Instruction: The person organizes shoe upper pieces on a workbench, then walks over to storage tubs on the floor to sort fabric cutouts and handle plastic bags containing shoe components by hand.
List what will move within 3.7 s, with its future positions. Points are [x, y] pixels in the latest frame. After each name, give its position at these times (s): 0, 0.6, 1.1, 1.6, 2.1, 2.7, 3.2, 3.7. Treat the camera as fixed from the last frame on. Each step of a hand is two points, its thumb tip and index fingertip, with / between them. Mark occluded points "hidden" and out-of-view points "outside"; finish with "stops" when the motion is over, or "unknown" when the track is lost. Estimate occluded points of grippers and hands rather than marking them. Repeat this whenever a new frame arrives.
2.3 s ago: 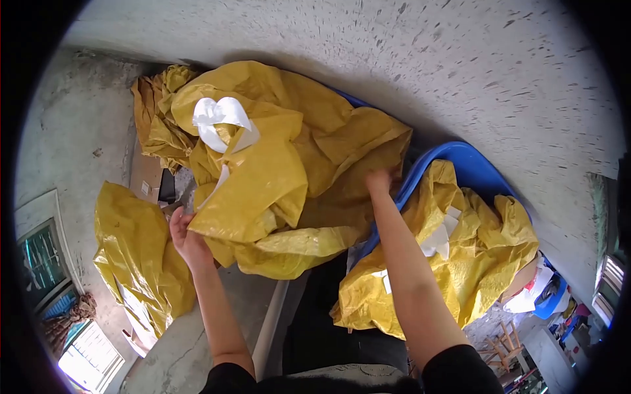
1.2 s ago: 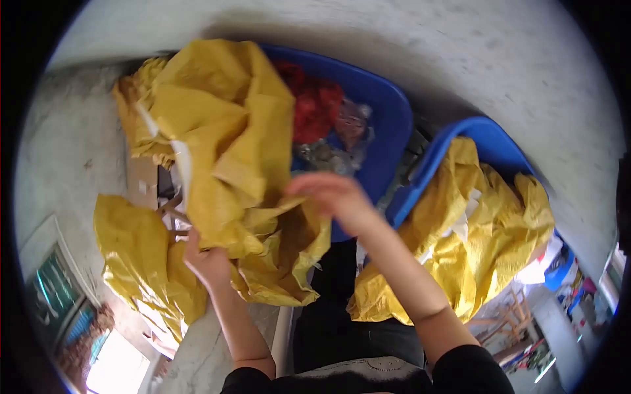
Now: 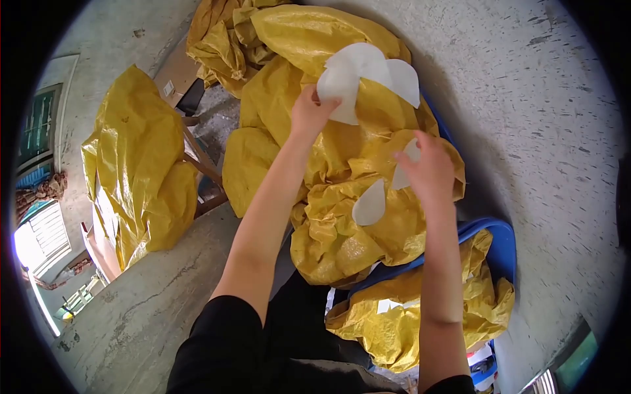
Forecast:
fanned bunch of white cutouts: [360, 74] [358, 131] [330, 166] [340, 182] [329, 228] [309, 323] [133, 198] [101, 187]
white teardrop cutout: [405, 164] [465, 176] [443, 190] [421, 203] [399, 226] [369, 275] [223, 153] hidden
white teardrop cutout: [370, 205] [370, 205] [388, 212] [411, 233] [379, 321] [348, 373] [171, 200] hidden
left hand: [336, 103]/[322, 89] [334, 160]/[350, 153] [314, 194]/[328, 182] [330, 203]/[337, 193] [329, 245]/[330, 222] [342, 322]/[324, 282] [180, 214]/[173, 187] [116, 191]/[117, 188]
right hand: [405, 154]/[418, 139] [463, 188]/[464, 180] [375, 225]/[376, 216] [425, 227]/[426, 224] [396, 277]/[397, 274] [344, 338]/[349, 337] [367, 335]/[369, 328] [352, 292]/[354, 285]

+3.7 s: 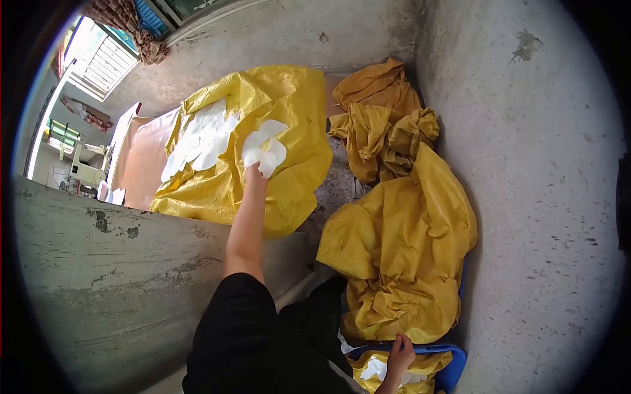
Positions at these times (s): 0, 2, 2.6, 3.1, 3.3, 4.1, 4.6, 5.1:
large yellow woven sack: [406, 251] [456, 82] [390, 162] stops
red plastic bag: hidden [449, 251] [449, 251] [443, 260] [426, 269] [380, 263] [378, 272] [370, 269]
beige U-shaped shoe upper: hidden [379, 291] [379, 291] [379, 291] [379, 291] [379, 298] [385, 275] [379, 282]
left hand: [256, 157]/[253, 153] [459, 51]/[458, 41] [381, 273]/[386, 260] [418, 260]/[422, 249] [399, 256]/[402, 248] [369, 260]/[371, 255] [363, 289]/[370, 280] [366, 284]/[370, 281]
right hand: [399, 340]/[399, 338] [411, 321]/[410, 319] [426, 310]/[427, 305] [409, 336]/[410, 328] [418, 326]/[418, 319] [376, 316]/[377, 317] [375, 293]/[376, 293] [399, 293]/[392, 291]

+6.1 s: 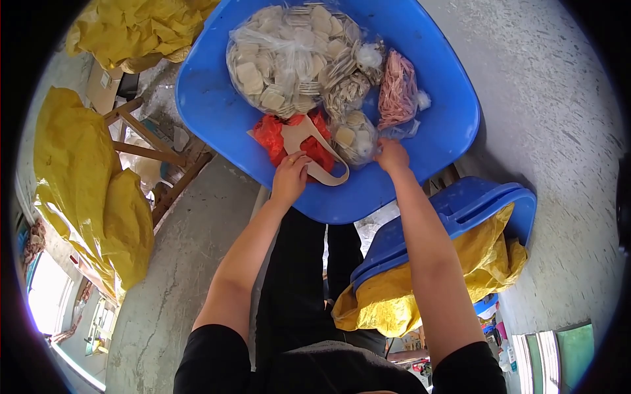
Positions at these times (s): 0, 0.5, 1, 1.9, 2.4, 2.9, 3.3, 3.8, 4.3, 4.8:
small clear bag of pieces: [355, 138] [364, 152] [355, 155] [344, 156] [336, 156] [338, 156] [340, 153] [343, 154] [348, 155] [362, 157]
left hand: [304, 170]/[310, 159] [353, 163]/[352, 144] [348, 164]/[343, 148] [342, 182]/[342, 170] [331, 174]/[329, 167] [333, 182]/[335, 167] [333, 186]/[336, 172] [339, 179]/[337, 164] [338, 183]/[342, 167] [360, 196]/[363, 178]
right hand: [379, 152]/[379, 147] [366, 157]/[366, 152] [366, 161]/[369, 155] [352, 169]/[358, 169] [344, 181]/[345, 179] [345, 179]/[346, 180] [348, 172]/[351, 168] [360, 169]/[364, 163] [365, 162]/[374, 157] [367, 189]/[373, 189]

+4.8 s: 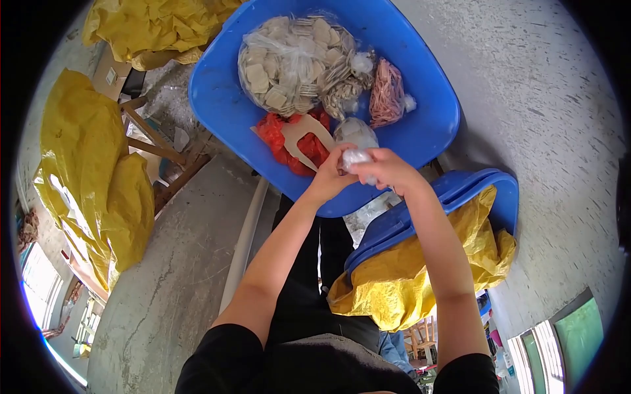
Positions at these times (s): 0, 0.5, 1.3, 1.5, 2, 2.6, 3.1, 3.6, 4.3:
small clear bag of pieces: [355, 146] [351, 142] [363, 146] [372, 143] [365, 169] [354, 181] [356, 183] [388, 175] [396, 179]
left hand: [353, 180]/[356, 164] [356, 164]/[363, 145] [359, 176]/[359, 158] [320, 162]/[317, 146] [344, 203]/[331, 164] [331, 225]/[324, 172] [342, 205]/[335, 160] [434, 263]/[440, 223] [430, 236]/[440, 210]
right hand: [360, 167]/[366, 170] [399, 176]/[400, 171] [394, 169]/[392, 157] [443, 174]/[439, 168] [374, 237]/[367, 236] [375, 145]/[370, 149] [385, 175]/[373, 158] [397, 184]/[414, 144] [399, 129]/[418, 96]

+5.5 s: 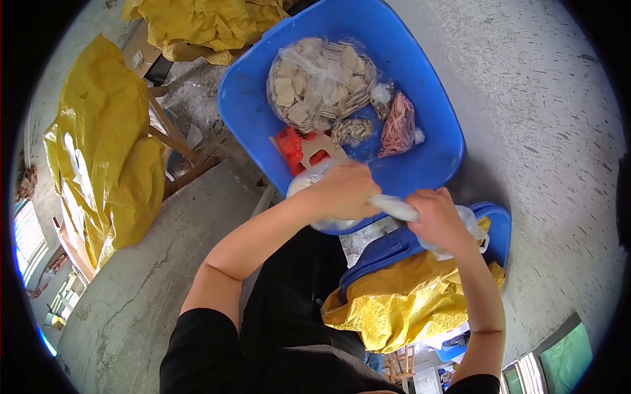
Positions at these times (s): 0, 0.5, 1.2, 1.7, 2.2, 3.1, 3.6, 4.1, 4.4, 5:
small clear bag of pieces: [330, 197] [438, 238] [377, 193] [384, 193] [379, 195] [374, 172] [356, 150] stops
left hand: [367, 211]/[365, 204] [406, 190]/[405, 186] [373, 196]/[382, 185] [359, 201]/[371, 177] [378, 202]/[383, 175] [366, 183]/[369, 163] [318, 81]/[316, 64] [269, 75]/[270, 68] [247, 72]/[253, 68] [255, 96]/[254, 71]
right hand: [415, 219]/[405, 193] [399, 176]/[376, 169] [405, 200]/[388, 191] [379, 220]/[386, 200] [391, 200]/[392, 185] [387, 179]/[385, 169] [344, 97]/[343, 85] [352, 71]/[350, 60] [372, 55]/[376, 46] [370, 49]/[375, 42]

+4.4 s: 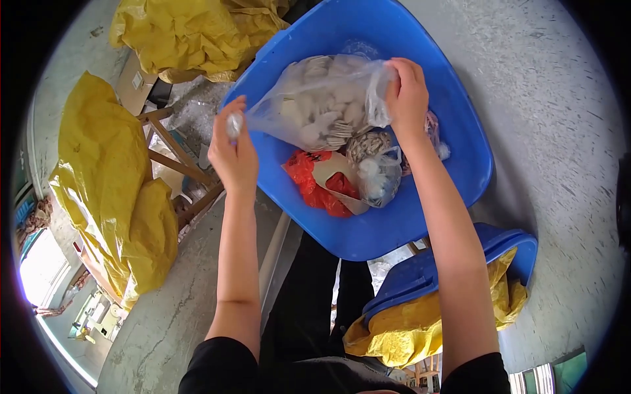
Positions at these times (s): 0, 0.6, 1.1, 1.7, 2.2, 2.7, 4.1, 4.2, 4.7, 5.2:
large clear bag of beige pieces: [320, 101] [317, 108] [301, 119] [300, 113] [300, 114] [329, 108] [334, 108] [334, 97] [331, 99] [342, 95]
left hand: [237, 118]/[243, 110] [250, 155]/[243, 120] [273, 177]/[242, 121] [286, 130]/[287, 105] [320, 199]/[341, 170] [311, 100]/[323, 53] [258, 92]/[269, 98] [250, 90]/[259, 96] [263, 80]/[273, 93] [314, 74]/[328, 80]
right hand: [391, 71]/[395, 58] [389, 70]/[394, 56] [455, 104]/[454, 99] [331, 121]/[326, 72] [354, 77]/[346, 68] [345, 117]/[335, 94] [382, 125]/[383, 114] [390, 125]/[390, 114] [391, 118]/[393, 113] [331, 104]/[327, 93]

